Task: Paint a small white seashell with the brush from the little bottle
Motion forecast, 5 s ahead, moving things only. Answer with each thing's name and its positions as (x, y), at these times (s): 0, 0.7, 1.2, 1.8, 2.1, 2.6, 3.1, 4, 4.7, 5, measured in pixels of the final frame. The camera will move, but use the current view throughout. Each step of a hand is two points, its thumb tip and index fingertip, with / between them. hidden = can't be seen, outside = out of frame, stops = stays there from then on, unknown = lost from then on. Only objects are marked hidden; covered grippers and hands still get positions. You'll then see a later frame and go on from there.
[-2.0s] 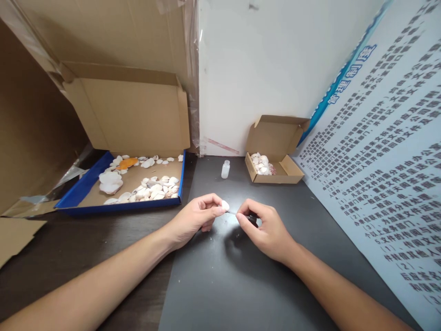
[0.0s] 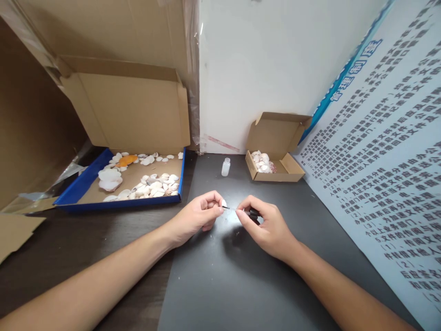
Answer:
right hand: (238, 211)/(240, 218) (240, 210)/(242, 218) (241, 208)/(243, 215) (240, 213)/(243, 219) (239, 215)/(241, 221) (242, 210)/(246, 219) (242, 214)/(248, 224) (242, 208)/(244, 219) (243, 209)/(245, 222) (239, 215)/(245, 229)

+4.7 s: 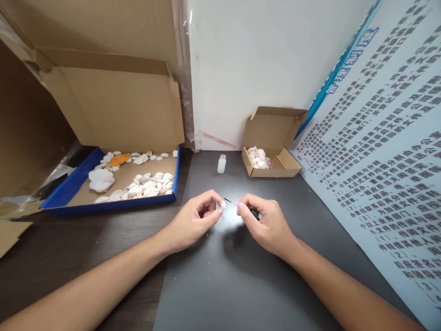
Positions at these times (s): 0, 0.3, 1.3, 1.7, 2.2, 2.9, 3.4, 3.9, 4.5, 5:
right hand: (239, 207)/(241, 220) (234, 212)/(241, 226) (237, 206)/(241, 217) (235, 213)/(243, 223) (234, 214)/(240, 221) (235, 214)/(243, 219) (237, 210)/(244, 215) (238, 208)/(245, 215) stops

